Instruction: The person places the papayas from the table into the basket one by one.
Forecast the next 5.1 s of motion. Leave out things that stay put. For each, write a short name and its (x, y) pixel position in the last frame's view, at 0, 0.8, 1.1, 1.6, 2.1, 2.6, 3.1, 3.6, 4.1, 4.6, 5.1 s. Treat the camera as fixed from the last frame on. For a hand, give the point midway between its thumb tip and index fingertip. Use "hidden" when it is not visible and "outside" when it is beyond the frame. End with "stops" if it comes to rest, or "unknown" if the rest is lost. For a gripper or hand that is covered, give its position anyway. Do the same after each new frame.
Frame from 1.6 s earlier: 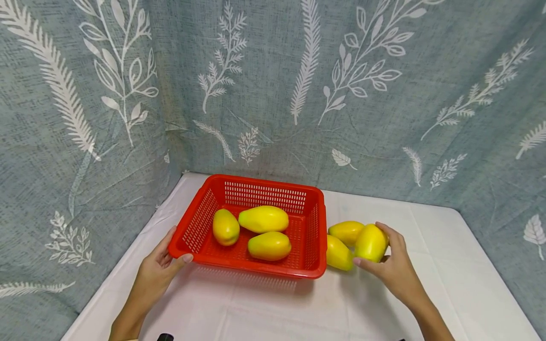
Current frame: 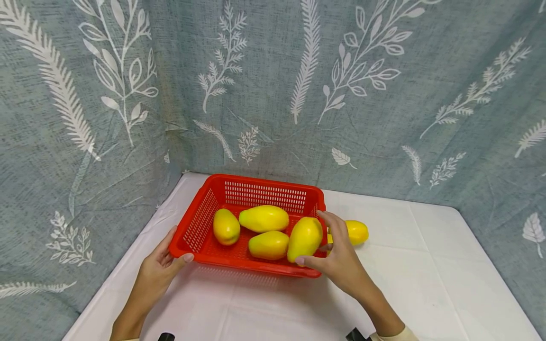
right hand: (294, 231) (312, 233) (320, 235) (335, 242) (346, 247) (342, 248) (331, 244) (321, 243) (318, 243) (319, 245) (327, 245)

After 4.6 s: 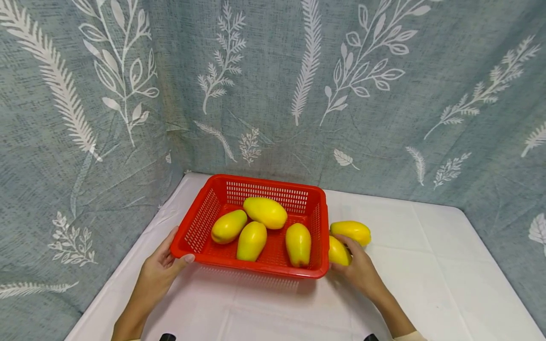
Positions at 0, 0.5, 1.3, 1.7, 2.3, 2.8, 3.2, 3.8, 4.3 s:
yellow papaya: (338, 252) (345, 251) (349, 246) (342, 243) (322, 240) (296, 240) (286, 241) (273, 245) (273, 245)
right hand: (321, 246) (329, 246) (333, 238) (326, 235) (308, 233) (282, 233) (271, 233) (272, 233) (283, 231)

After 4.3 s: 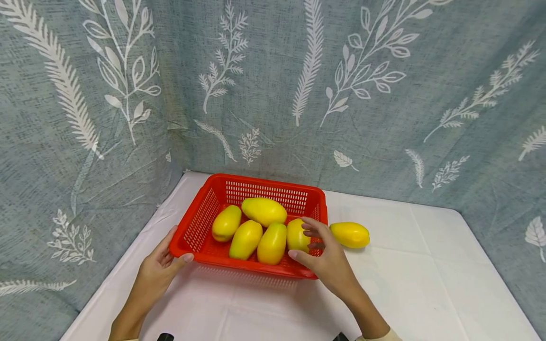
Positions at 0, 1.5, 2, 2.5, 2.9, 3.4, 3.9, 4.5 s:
right hand: (283, 231) (352, 238) (369, 242) (364, 239) (356, 235) (348, 233) (339, 230) (338, 232)

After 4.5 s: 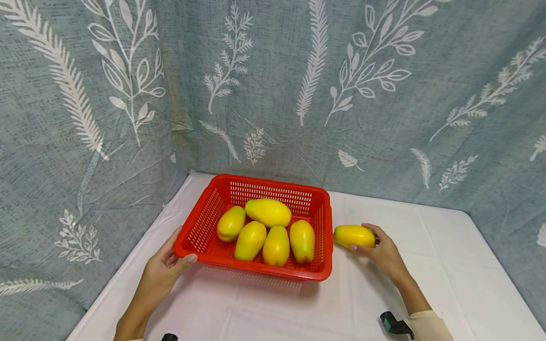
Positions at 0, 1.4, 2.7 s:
yellow papaya: (355, 238) (364, 228) (317, 227)
right hand: (343, 233) (353, 223) (310, 222)

